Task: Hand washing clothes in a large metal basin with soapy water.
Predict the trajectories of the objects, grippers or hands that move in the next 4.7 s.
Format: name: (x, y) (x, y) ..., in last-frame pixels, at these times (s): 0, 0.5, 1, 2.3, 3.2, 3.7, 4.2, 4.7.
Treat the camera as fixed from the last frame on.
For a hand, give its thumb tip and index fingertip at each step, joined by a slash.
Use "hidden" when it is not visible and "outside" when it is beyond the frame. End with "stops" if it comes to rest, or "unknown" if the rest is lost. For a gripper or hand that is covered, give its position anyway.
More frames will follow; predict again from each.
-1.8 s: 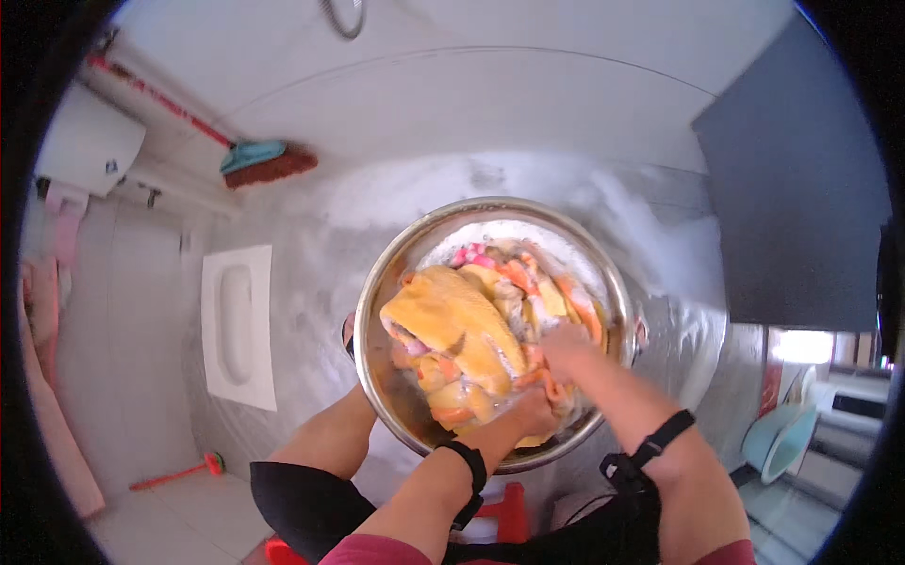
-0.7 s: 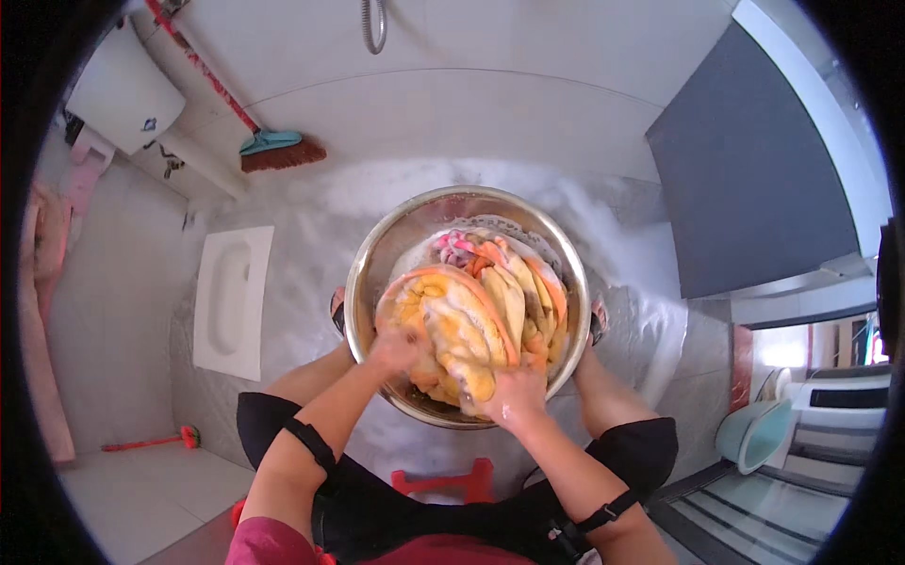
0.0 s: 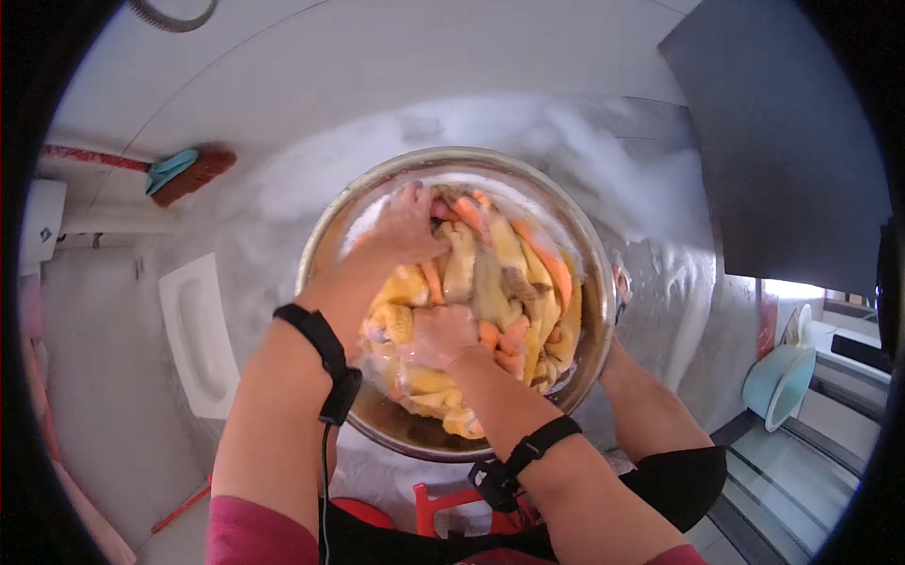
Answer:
yellow floral blanket with orange trim: (470, 304) (464, 310) (453, 334) (444, 323) (470, 355) (468, 318) (458, 325) (474, 378)
left hand: (445, 241)/(430, 193) (443, 228)/(427, 219) (450, 392)/(428, 369) (534, 424)/(533, 403) (490, 391)/(479, 348) (420, 284)/(407, 254) (424, 284)/(403, 257) (463, 335)/(431, 270)
right hand: (403, 345)/(426, 332) (391, 352)/(414, 337) (421, 381)/(429, 342) (377, 300)/(386, 241) (478, 395)/(494, 387) (431, 304)/(456, 292) (436, 238)/(478, 208) (454, 404)/(472, 373)

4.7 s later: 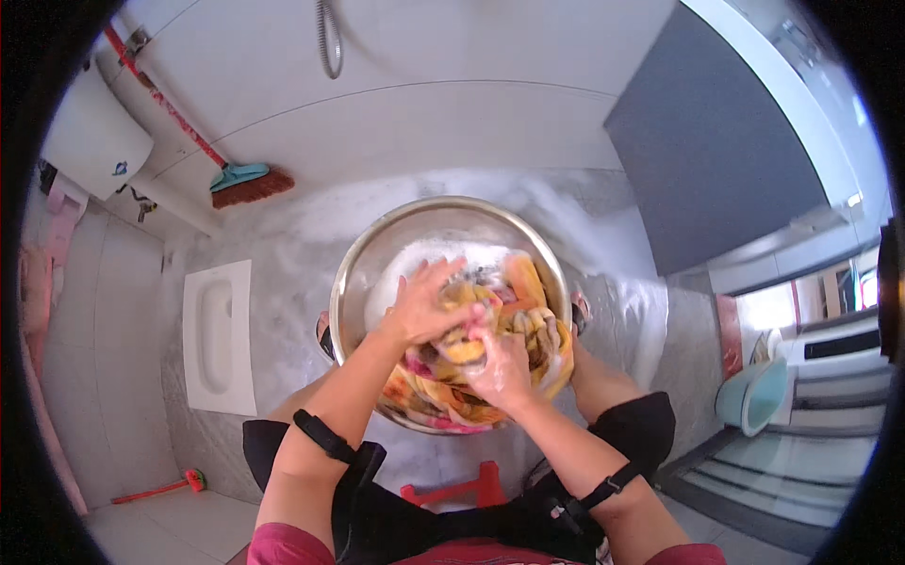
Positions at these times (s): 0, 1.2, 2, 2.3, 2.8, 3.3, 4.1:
yellow floral blanket with orange trim: (474, 339) (459, 287) (446, 294) (455, 299) (455, 306) (439, 292) (457, 303)
left hand: (468, 302)/(448, 263) (415, 301)/(412, 300) (412, 267)/(394, 256) (436, 304)/(436, 267) (456, 376)/(454, 360) (476, 361)/(465, 334) (459, 316)/(439, 277)
right hand: (458, 363)/(473, 335) (467, 276)/(477, 278) (487, 277)/(496, 270) (449, 348)/(460, 334) (453, 380)/(457, 360) (434, 229)/(459, 223) (455, 389)/(465, 370)

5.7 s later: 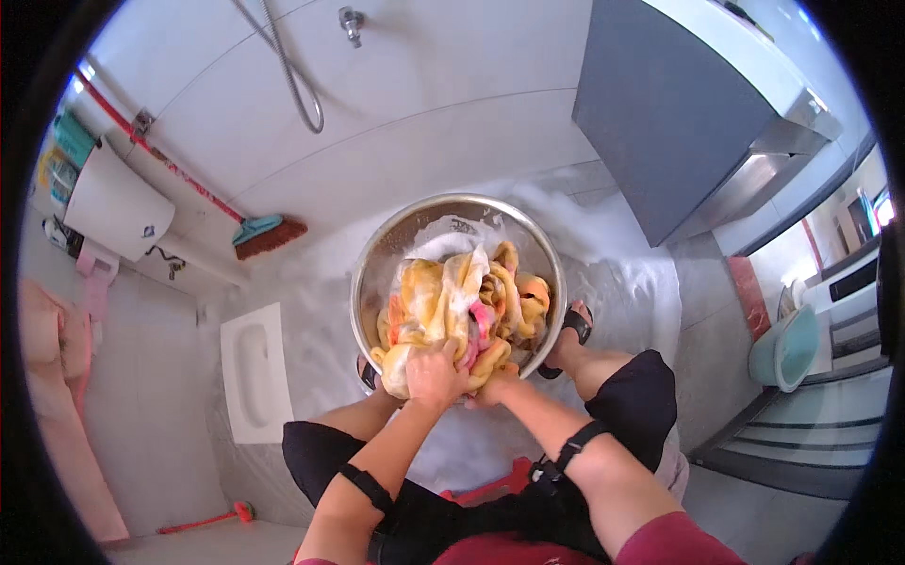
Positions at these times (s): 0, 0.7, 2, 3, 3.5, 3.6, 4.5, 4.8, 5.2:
yellow floral blanket with orange trim: (460, 314) (453, 324) (466, 356) (452, 346) (462, 351) (460, 349) (452, 316) (454, 317) (460, 316)
left hand: (459, 360)/(453, 354) (484, 356)/(476, 341) (450, 328)/(421, 292) (431, 406)/(422, 401) (411, 374)/(405, 357) (413, 364)/(405, 344) (422, 261)/(418, 276) (428, 262)/(423, 275) (434, 264)/(427, 273)
right hand: (474, 392)/(478, 383) (434, 320)/(435, 287) (461, 421)/(460, 406) (447, 332)/(448, 312) (470, 362)/(485, 332) (475, 363)/(491, 333) (441, 304)/(448, 285) (440, 313)/(450, 293) (436, 322)/(452, 302)

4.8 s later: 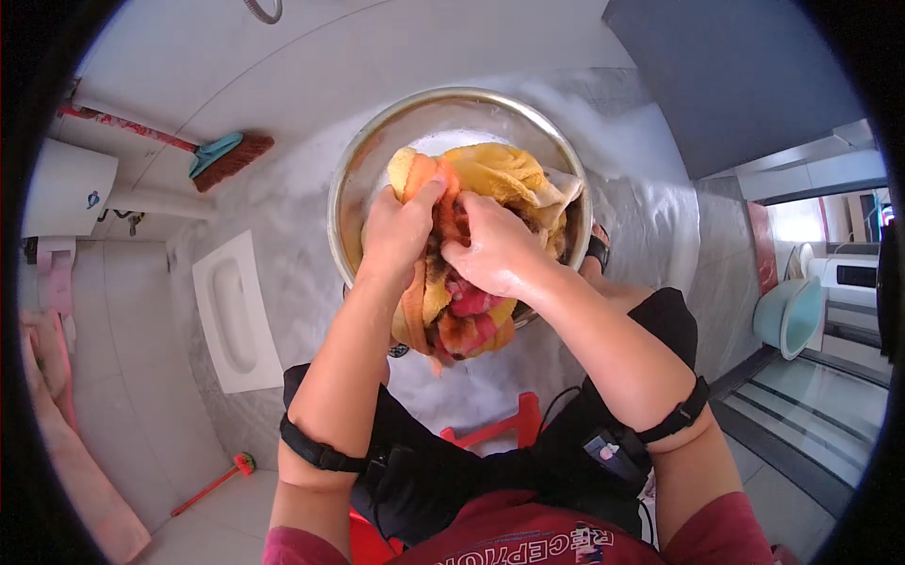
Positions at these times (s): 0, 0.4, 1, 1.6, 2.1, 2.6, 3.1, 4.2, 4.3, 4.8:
yellow floral blanket with orange trim: (470, 247) (477, 245) (481, 247) (478, 248) (480, 245) (480, 246) (477, 248) (527, 275) (590, 320) (531, 263)
left hand: (437, 175)/(426, 190) (443, 178)/(431, 188) (448, 182)/(430, 195) (448, 185)/(428, 199) (447, 184)/(426, 198) (448, 185)/(426, 198) (465, 199)/(430, 203) (576, 155)/(558, 129) (555, 167)/(534, 145) (539, 197)/(529, 173)
right hand: (452, 242)/(463, 214) (448, 254)/(465, 225) (448, 260)/(467, 225) (444, 262)/(467, 227) (443, 262)/(466, 226) (444, 262)/(467, 227) (445, 257)/(463, 219) (526, 143)/(558, 109) (513, 158)/(545, 118) (501, 183)/(552, 119)

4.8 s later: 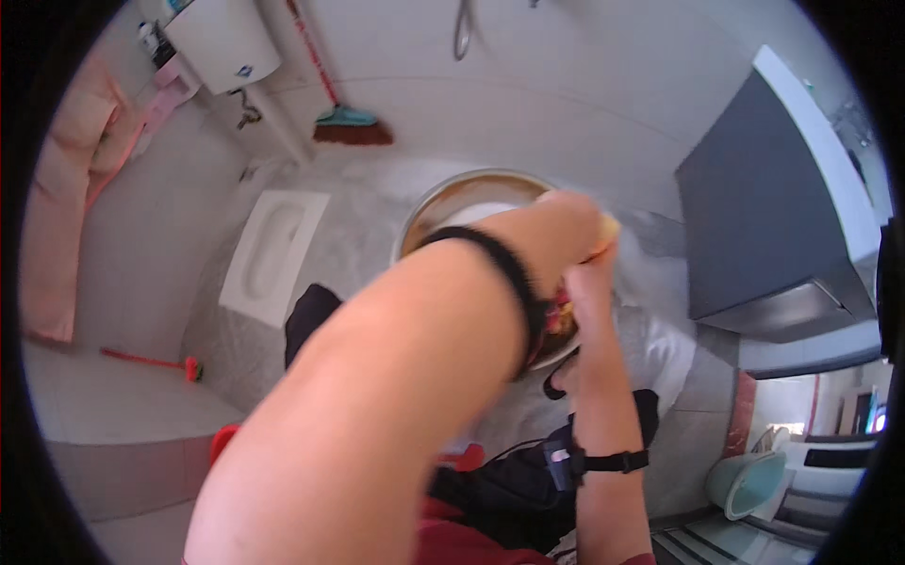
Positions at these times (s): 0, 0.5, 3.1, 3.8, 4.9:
yellow floral blanket with orange trim: (563, 314) (531, 274) (526, 281) stops
left hand: (592, 262)/(592, 248) (492, 333)/(514, 282) (422, 220)/(430, 192) (443, 216)/(452, 188) unknown
right hand: (571, 250)/(624, 228) (502, 327)/(515, 302) (482, 303)/(489, 292) stops

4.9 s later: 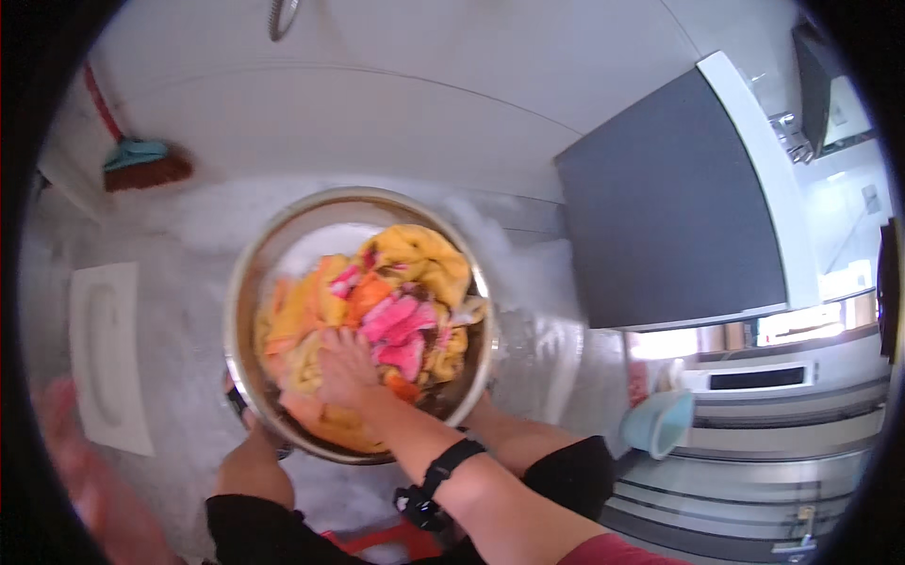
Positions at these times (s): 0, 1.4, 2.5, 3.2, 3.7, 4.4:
yellow floral blanket with orange trim: (368, 328) (367, 327) (355, 327) (361, 325) (370, 322) (349, 320)
right hand: (327, 380)/(331, 357) (360, 405)/(372, 392) (391, 398)/(398, 397) (358, 327)/(385, 327) (355, 410)/(368, 404) (381, 277)/(400, 236)

